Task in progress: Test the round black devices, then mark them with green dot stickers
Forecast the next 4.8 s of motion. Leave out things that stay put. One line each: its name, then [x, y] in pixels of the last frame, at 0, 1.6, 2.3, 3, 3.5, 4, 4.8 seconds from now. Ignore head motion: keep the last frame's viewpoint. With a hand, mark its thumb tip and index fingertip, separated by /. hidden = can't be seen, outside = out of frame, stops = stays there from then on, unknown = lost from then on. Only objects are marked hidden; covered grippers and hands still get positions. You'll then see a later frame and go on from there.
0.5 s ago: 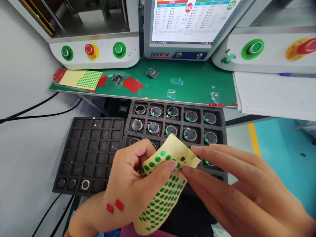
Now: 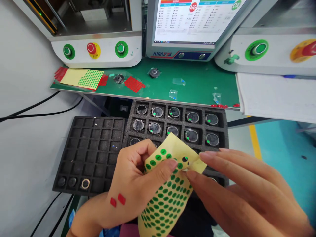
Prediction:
yellow sheet of green dot stickers: [167, 184] [111, 168] [143, 176] [144, 173] [84, 164] [105, 159] [141, 170]
left hand: [179, 164]/[155, 173] [107, 152]/[93, 169] [150, 161]/[132, 177] [152, 159]/[132, 177] [76, 140]/[75, 145] [94, 144]/[95, 143] [145, 157]/[147, 144]
right hand: [199, 177]/[187, 178] [135, 161]/[131, 160] [160, 169]/[152, 167] [161, 169]/[154, 165] [138, 148]/[136, 152] [135, 147]/[133, 151] [153, 160]/[148, 158]

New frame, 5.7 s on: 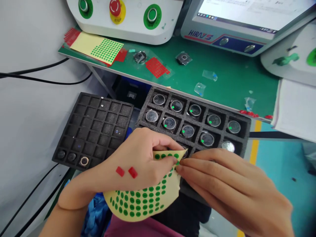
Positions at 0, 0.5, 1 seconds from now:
yellow sheet of green dot stickers: [147, 186] [141, 195] [145, 192]
left hand: [174, 157]/[192, 161] [179, 161]/[197, 175] [178, 154]/[190, 164]
right hand: [190, 175]/[177, 169] [189, 179]/[178, 178] [190, 166]/[186, 175]

